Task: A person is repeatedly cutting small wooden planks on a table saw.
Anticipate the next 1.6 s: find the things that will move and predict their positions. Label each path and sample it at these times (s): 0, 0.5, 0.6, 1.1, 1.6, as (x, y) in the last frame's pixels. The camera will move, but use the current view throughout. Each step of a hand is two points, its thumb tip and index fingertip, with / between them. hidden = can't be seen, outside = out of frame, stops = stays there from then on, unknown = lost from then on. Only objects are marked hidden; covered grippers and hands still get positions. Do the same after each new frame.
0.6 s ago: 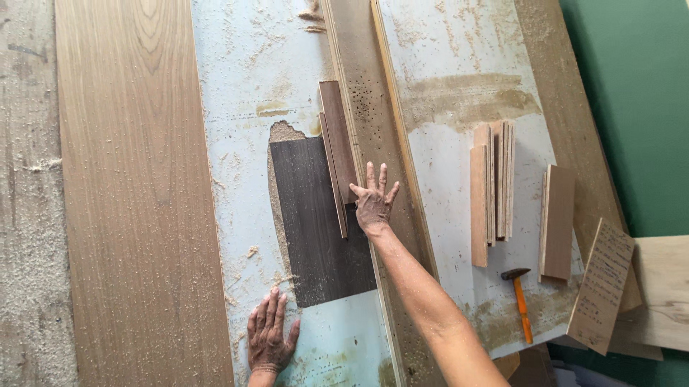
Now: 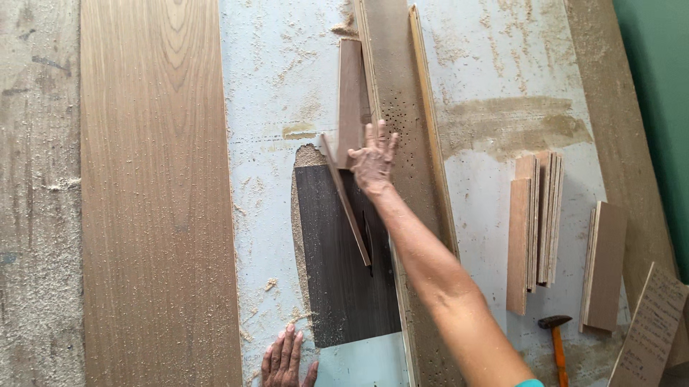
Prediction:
small brown wooden plank: (353, 103) (289, 142) (285, 146) (284, 143) (274, 294)
thin wooden offcut strip: (347, 201) (252, 220) (252, 255) (232, 271) (232, 292)
left hand: (318, 362)/(301, 335) (314, 363)/(295, 337) (312, 362)/(288, 338) (285, 352)/(237, 347) (255, 369)/(245, 363)
right hand: (348, 160)/(361, 158) (248, 227)/(258, 221) (239, 253)/(251, 245) (245, 222)/(241, 186) (300, 372)/(296, 352)

